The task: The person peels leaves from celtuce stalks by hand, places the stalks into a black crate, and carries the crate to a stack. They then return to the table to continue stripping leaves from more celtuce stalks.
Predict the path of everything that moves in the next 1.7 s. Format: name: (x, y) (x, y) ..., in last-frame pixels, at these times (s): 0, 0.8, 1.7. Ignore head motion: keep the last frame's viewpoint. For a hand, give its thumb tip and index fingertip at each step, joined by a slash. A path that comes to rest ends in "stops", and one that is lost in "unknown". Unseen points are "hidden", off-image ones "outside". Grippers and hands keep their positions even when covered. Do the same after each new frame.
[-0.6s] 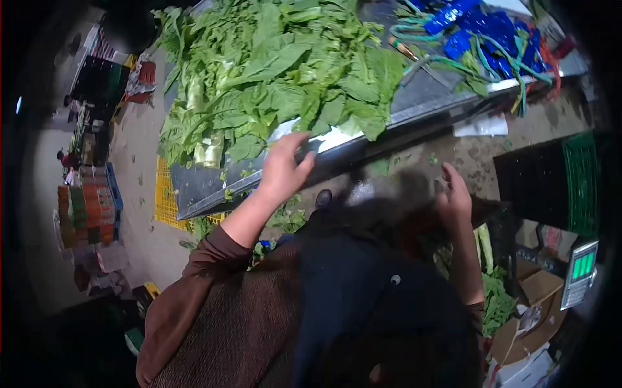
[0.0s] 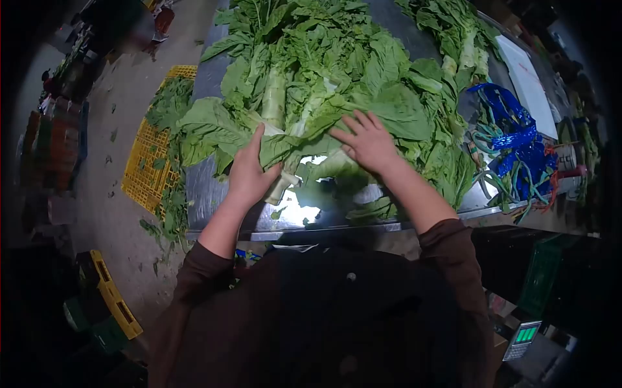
leafy celtuce stalk: (274, 89) (295, 65) (392, 46)
large celtuce leaf: (216, 126) (216, 126) (271, 131)
left hand: (280, 167)/(259, 125) (323, 111)/(297, 94) (359, 179)/(342, 135)
right hand: (347, 148)/(335, 130) (338, 75)/(324, 92) (376, 81)/(368, 83)

